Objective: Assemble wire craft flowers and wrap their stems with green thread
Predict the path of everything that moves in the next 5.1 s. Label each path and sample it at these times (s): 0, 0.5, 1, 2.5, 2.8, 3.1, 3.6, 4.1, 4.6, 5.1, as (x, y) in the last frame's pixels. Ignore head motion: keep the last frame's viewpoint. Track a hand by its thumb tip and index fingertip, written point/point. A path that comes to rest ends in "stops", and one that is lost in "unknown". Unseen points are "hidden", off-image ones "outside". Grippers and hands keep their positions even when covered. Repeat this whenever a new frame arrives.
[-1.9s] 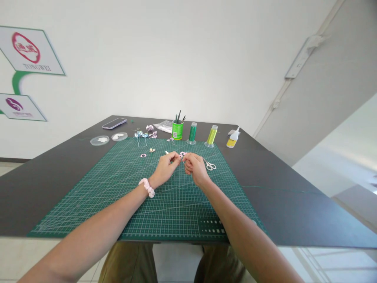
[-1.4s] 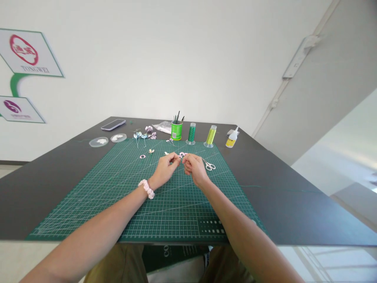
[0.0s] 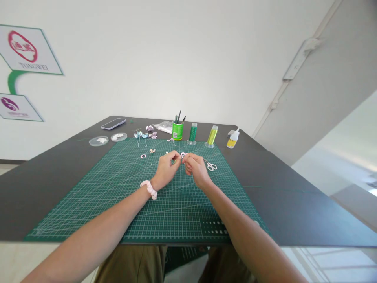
small green thread-wrapped wire leaf: (179, 159) (180, 159) (181, 157) (192, 113) (186, 117) (187, 116) (188, 113) stops
left hand: (180, 158)/(180, 164) (181, 159)/(180, 164) (179, 156)/(180, 162) (191, 112)/(192, 121) (188, 112)/(188, 123) (189, 114)/(184, 122) (188, 112)/(185, 119) (190, 111)/(188, 118) stops
right hand: (185, 160)/(184, 163) (185, 161)/(184, 164) (185, 158)/(183, 161) (195, 106)/(197, 115) (190, 108)/(192, 117) (189, 108)/(191, 116) (190, 111)/(190, 116) (189, 112)/(191, 116) (190, 111)/(192, 116) (191, 107)/(193, 115)

